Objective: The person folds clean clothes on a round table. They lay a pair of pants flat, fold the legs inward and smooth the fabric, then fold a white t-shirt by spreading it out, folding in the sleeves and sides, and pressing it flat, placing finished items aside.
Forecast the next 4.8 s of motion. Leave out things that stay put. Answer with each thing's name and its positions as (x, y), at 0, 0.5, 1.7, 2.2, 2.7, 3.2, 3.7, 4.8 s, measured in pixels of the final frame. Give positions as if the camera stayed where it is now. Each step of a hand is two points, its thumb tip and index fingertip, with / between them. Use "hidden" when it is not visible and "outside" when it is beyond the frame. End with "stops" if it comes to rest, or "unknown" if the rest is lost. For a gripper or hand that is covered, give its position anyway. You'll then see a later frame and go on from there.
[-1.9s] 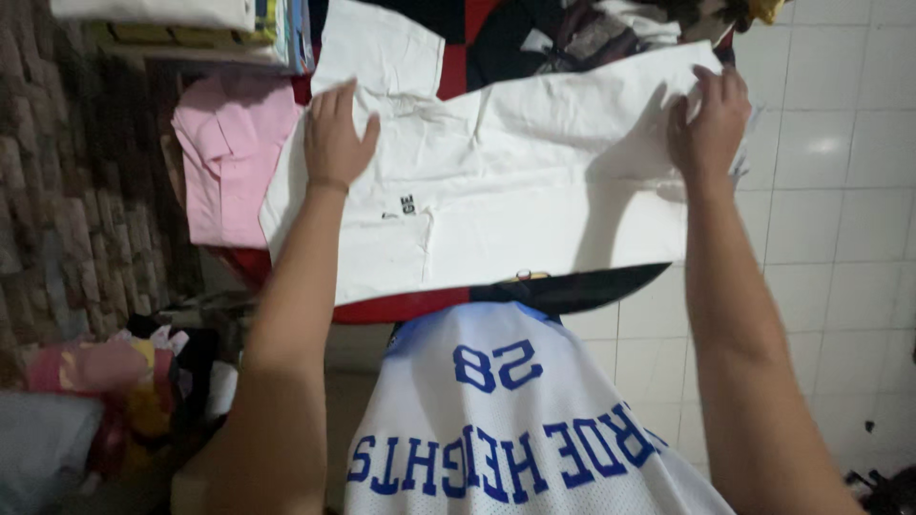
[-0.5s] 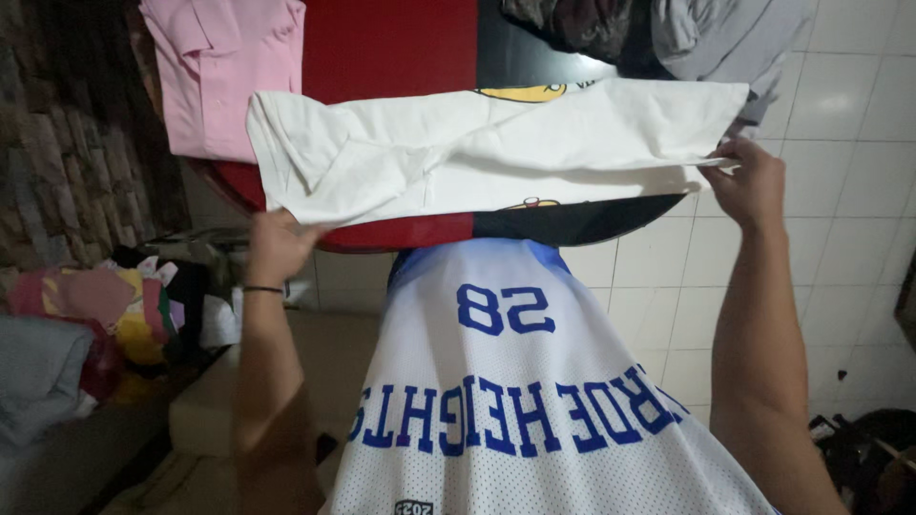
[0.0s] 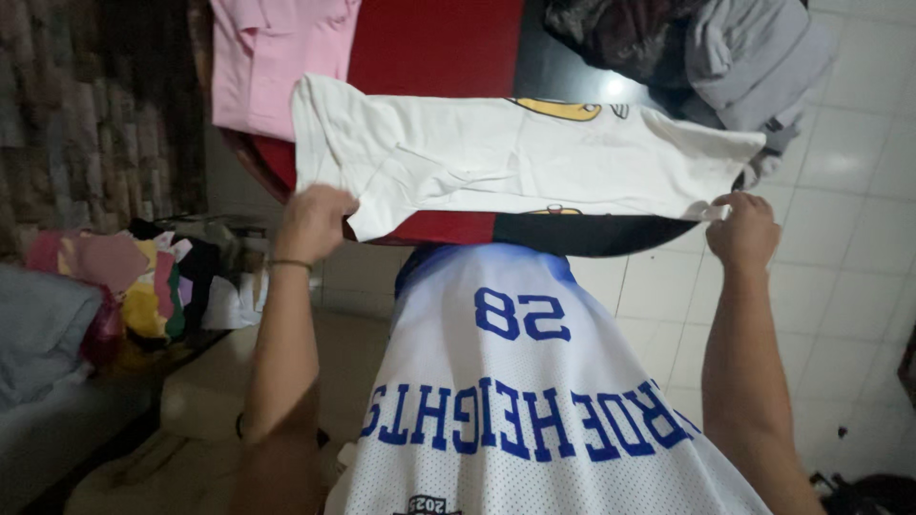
white t-shirt with cartoon print: (515, 157) (503, 168) (507, 160) (516, 160) (513, 158) (507, 157) (479, 151) (483, 151)
left hand: (333, 208)/(343, 201) (284, 90)/(298, 87) (302, 101)/(292, 109) (390, 170)/(362, 148) (406, 199)/(367, 158) (386, 189)/(368, 159) (374, 250)/(385, 239) (296, 94)/(298, 98)
right hand: (719, 215)/(718, 202) (599, 197)/(614, 158) (604, 194)/(620, 155) (590, 195)/(605, 163) (566, 207)/(572, 185) (619, 210)/(612, 191) (654, 210)/(645, 200) (692, 137)/(704, 144)

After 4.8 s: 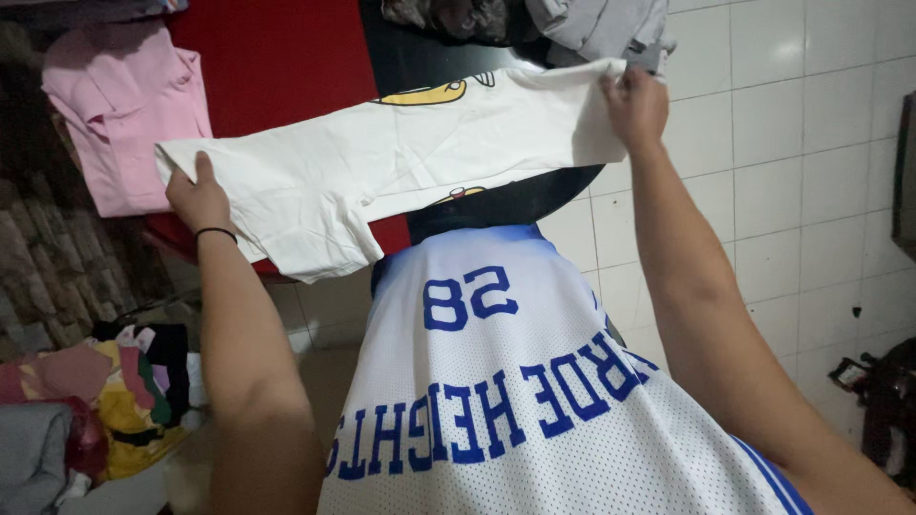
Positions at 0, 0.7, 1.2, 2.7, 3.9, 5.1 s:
left hand: (199, 155)/(204, 157) (191, 152)/(193, 146) (186, 158)/(185, 149) (194, 169)/(177, 142) (145, 152)/(142, 133) (368, 170)/(330, 118)
right hand: (607, 77)/(622, 80) (612, 82)/(624, 60) (612, 90)/(630, 55) (507, 134)/(516, 95) (542, 117)/(556, 79) (458, 172)/(454, 159)

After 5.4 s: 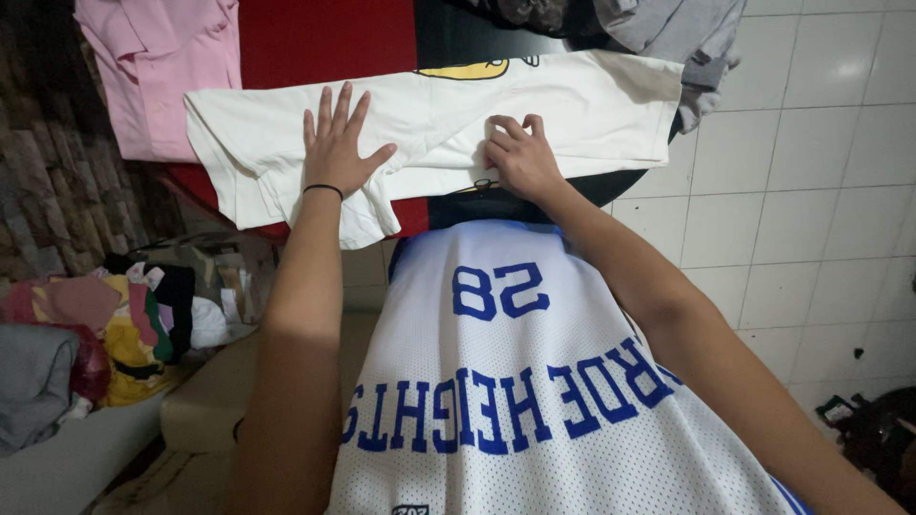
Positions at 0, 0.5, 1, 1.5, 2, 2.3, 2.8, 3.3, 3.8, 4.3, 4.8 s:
white t-shirt with cartoon print: (437, 134) (440, 134) (440, 134) (437, 134) (435, 137) (434, 137) (418, 133) (409, 133) (437, 135) (447, 139) (453, 140)
crumpled light gray garment: (678, 29) (678, 29) (678, 29) outside outside outside stops
left hand: (398, 149)/(368, 93) (392, 136)/(365, 96) (468, 155)/(444, 87) (466, 159)/(441, 86) (469, 164)/(442, 88) (453, 138)/(434, 90) (420, 137)/(385, 88) (413, 129)/(379, 84) (330, 158)/(289, 129) (304, 216)/(275, 225) (318, 243)/(304, 230)
right hand: (499, 160)/(494, 157) (499, 168)/(494, 145) (634, 126)/(658, 99) (665, 29)/(724, 8) outside (515, 140)/(521, 99) (502, 122)/(510, 78) (531, 104)/(562, 58) (540, 126)/(565, 83) (478, 186)/(457, 155) (400, 189)/(409, 185)

